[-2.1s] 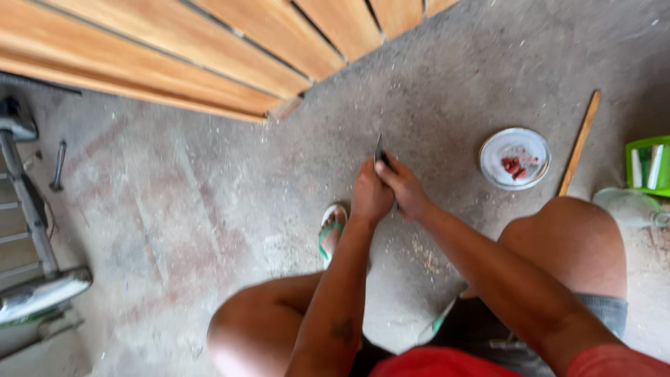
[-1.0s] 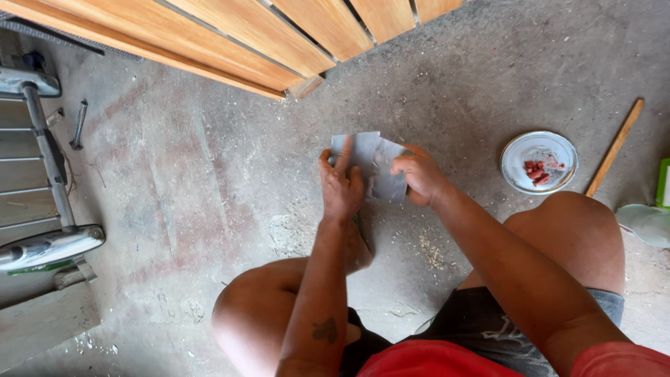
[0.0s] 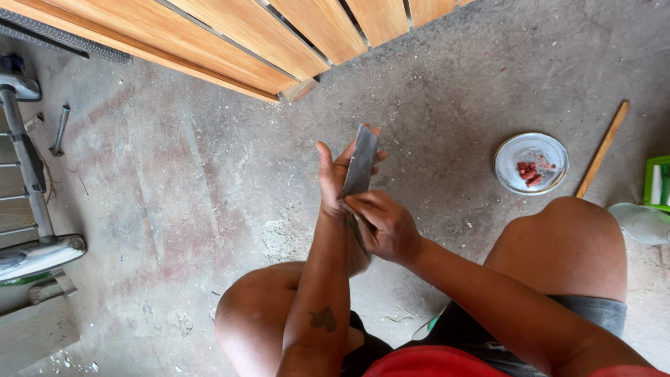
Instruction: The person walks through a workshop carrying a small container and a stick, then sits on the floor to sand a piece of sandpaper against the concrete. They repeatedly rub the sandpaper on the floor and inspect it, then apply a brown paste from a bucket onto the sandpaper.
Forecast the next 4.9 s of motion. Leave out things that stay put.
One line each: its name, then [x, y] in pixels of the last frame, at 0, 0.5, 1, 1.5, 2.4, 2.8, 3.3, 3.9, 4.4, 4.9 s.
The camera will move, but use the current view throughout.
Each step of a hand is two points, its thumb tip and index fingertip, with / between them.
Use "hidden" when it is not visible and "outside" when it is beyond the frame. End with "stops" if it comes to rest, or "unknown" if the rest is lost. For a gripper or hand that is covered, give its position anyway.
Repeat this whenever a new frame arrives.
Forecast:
light gray metal scraper blade: [359, 164] [378, 139] [368, 163] [386, 152] [386, 150] [376, 146] [384, 151] [377, 154] [386, 157] [394, 155]
dark gray metal scraper blade: [358, 215] [381, 162] [375, 192] [396, 167] [395, 169] [384, 170] [393, 162] [389, 162] [396, 165] [399, 178]
left hand: [313, 142]/[364, 123] [363, 145]/[390, 132] [342, 144]/[372, 127] [379, 151]/[395, 143] [382, 153]/[402, 130] [374, 149]/[386, 122] [383, 159]/[398, 141] [378, 164]/[397, 148] [384, 164]/[393, 145] [393, 163]/[396, 145]
right hand: [353, 214]/[346, 196] [381, 163]/[373, 148] [376, 194]/[368, 173] [394, 166]/[388, 154] [396, 175]/[394, 156] [391, 174]/[383, 158] [398, 160]/[395, 148] [390, 167]/[388, 153] [398, 163]/[393, 153] [398, 159]/[398, 160]

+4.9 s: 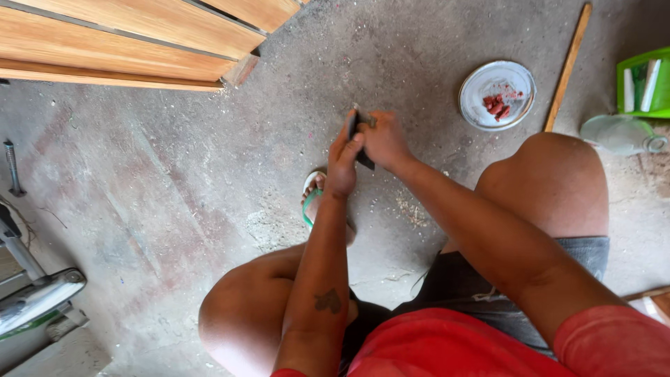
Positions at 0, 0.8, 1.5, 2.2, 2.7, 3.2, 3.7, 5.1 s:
light gray metal scraper blade: [353, 128] [349, 131] [314, 194] [338, 179] [366, 184] [386, 194] [384, 133] [367, 120]
dark gray metal scraper blade: [364, 150] [363, 152] [336, 162] [330, 181] [353, 185] [379, 197] [428, 166] [392, 160]
left hand: [352, 137]/[353, 116] [351, 139]/[348, 120] [291, 167]/[276, 162] [330, 144]/[340, 137] [360, 138]/[387, 154] [401, 150]/[421, 162] [380, 121]/[385, 111] [359, 103]/[366, 105]
right hand: [358, 131]/[360, 131] [357, 135]/[357, 136] [331, 149]/[318, 140] [304, 152]/[319, 145] [341, 144]/[358, 143] [379, 153]/[410, 137] [429, 170]/[440, 152] [381, 178]/[390, 149]

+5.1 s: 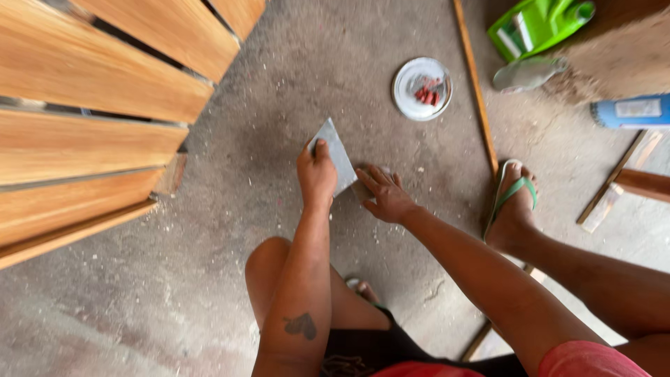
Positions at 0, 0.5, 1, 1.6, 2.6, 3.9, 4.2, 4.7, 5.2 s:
light gray metal scraper blade: [334, 156] [357, 186] [368, 194] [368, 190] stops
dark gray metal scraper blade: [368, 184] [407, 182] [395, 189] [388, 179] [386, 183] [399, 194] [387, 189] [383, 193] [380, 193]
left hand: [320, 144]/[325, 144] [387, 187]/[389, 183] [366, 178]/[350, 188] [370, 174]/[349, 184] [369, 175]/[353, 188] [372, 175]/[356, 190] [372, 175]/[356, 188] stops
right hand: [368, 206]/[361, 175] [403, 172]/[404, 171] [395, 176]/[389, 166] [388, 171]/[385, 168] [384, 171]/[383, 167] [394, 180]/[394, 171] [388, 181]/[390, 175] stops

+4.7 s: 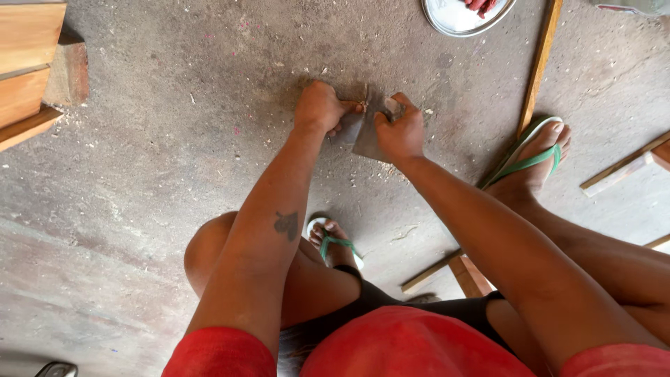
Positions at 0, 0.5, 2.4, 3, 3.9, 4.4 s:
dark gray metal scraper blade: [374, 130] [370, 127] [370, 117] [381, 118] [375, 117] [367, 110]
left hand: [362, 104]/[338, 117] [362, 101]/[334, 112] [348, 98]/[335, 93] [348, 100]/[328, 103] [345, 114]/[340, 83] [336, 134]/[363, 84]
right hand: [380, 110]/[385, 105] [380, 115]/[386, 105] [372, 106]/[384, 89] [383, 113]/[391, 94] [374, 105]/[376, 80] [366, 114]/[363, 99]

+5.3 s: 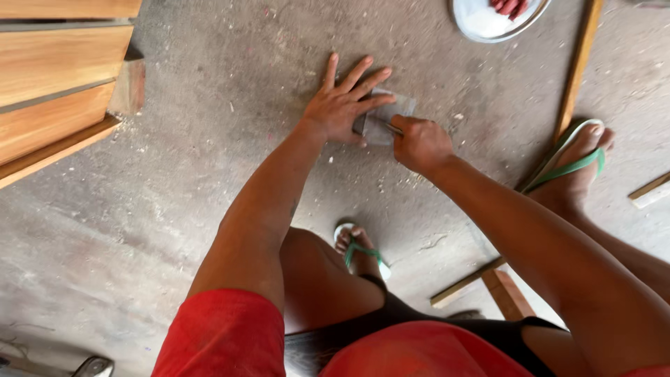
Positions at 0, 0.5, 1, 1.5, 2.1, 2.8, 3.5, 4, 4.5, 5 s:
light gray metal scraper blade: [385, 117] [379, 137] [388, 114] [381, 109] [386, 124] [390, 114] [391, 108] [383, 116] [383, 114] [373, 114]
dark gray metal scraper blade: [392, 128] [377, 129] [363, 130] [388, 112] [383, 141] [377, 134] [371, 129] [412, 141] [424, 135] [402, 119]
left hand: [359, 154]/[391, 103] [356, 155]/[392, 100] [358, 154]/[394, 102] [356, 151]/[394, 94] [356, 152]/[392, 99] [360, 136]/[396, 91] [356, 129]/[397, 89] [364, 150]/[389, 84] [362, 151]/[386, 78] [361, 150]/[378, 74]
right hand: [401, 141]/[398, 137] [383, 138]/[371, 119] [375, 138]/[363, 124] [390, 128]/[392, 116] [385, 137]/[389, 128] [381, 146]/[382, 141] [374, 140]/[378, 134] [411, 129]/[416, 116] [419, 122]/[425, 114] [400, 113]/[412, 105]

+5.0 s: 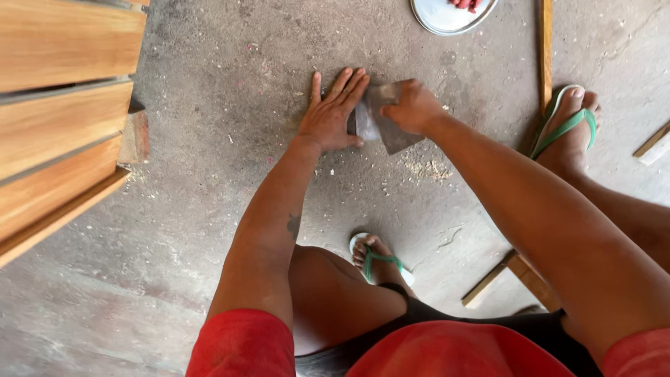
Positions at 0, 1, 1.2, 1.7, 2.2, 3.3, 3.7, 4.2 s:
light gray metal scraper blade: [365, 118] [377, 104] [381, 106] [371, 101] [387, 175] [293, 155] [397, 152] [287, 170]
dark gray metal scraper blade: [394, 118] [417, 128] [460, 145] [600, 221] [416, 236] [384, 121] [406, 91] [388, 144]
left hand: [359, 154]/[362, 80] [343, 78]/[327, 36] [387, 106]/[351, 75] [383, 103]/[368, 91] [332, 156]/[399, 127] [256, 165]/[259, 137] [361, 142]/[361, 120] [253, 184]/[231, 126]
right hand: [390, 112]/[400, 104] [407, 122]/[413, 111] [461, 134]/[460, 129] [619, 226]/[626, 184] [435, 259]/[421, 214] [413, 154]/[398, 135] [378, 180]/[360, 156] [365, 177]/[345, 150]

